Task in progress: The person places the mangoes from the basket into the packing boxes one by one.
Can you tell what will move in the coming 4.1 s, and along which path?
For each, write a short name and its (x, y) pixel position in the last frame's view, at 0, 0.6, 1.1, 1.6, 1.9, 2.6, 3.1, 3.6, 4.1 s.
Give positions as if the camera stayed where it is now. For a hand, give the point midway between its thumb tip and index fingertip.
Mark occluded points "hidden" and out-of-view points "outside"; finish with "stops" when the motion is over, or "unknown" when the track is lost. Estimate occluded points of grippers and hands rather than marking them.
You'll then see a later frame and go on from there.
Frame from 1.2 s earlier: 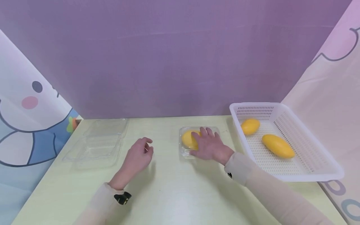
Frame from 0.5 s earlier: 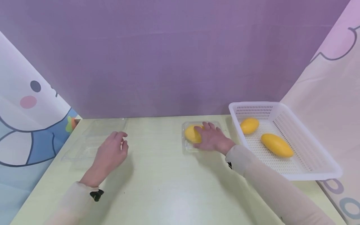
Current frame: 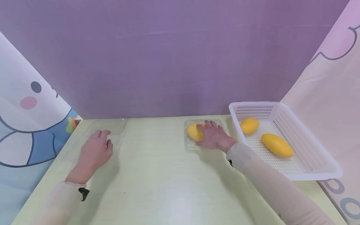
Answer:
open clear plastic clamshell box: (98, 142) (98, 142) (98, 142) (98, 142) (98, 142) (99, 144) (100, 145) (103, 145) (107, 145)
left hand: (107, 138) (92, 140) (85, 137) (73, 139) (69, 143) (69, 145) (71, 146) (75, 147) (79, 147)

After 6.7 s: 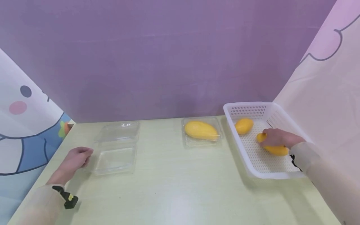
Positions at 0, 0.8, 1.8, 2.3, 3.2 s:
open clear plastic clamshell box: (116, 148) (124, 147) (133, 147) (138, 147) (143, 148)
yellow mango: (272, 144) (263, 143) (259, 141) (259, 136) (258, 128)
left hand: (90, 151) (98, 149) (110, 149) (113, 149) (118, 151)
right hand: (260, 139) (252, 141) (248, 138) (249, 132) (247, 124)

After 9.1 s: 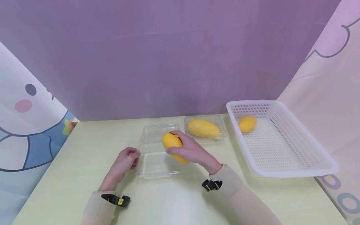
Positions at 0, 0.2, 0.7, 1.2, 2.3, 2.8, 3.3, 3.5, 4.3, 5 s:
yellow mango: (175, 148) (172, 150) (164, 154) (160, 158) (156, 160) stops
right hand: (165, 141) (163, 143) (155, 149) (152, 154) (149, 158) (148, 156) (145, 156) (145, 156) (148, 157) (154, 154)

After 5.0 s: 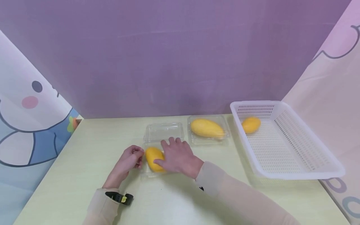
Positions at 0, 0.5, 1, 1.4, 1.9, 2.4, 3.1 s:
right hand: (157, 153) (168, 146) (177, 137) (187, 131) (199, 123) (211, 120) (226, 115)

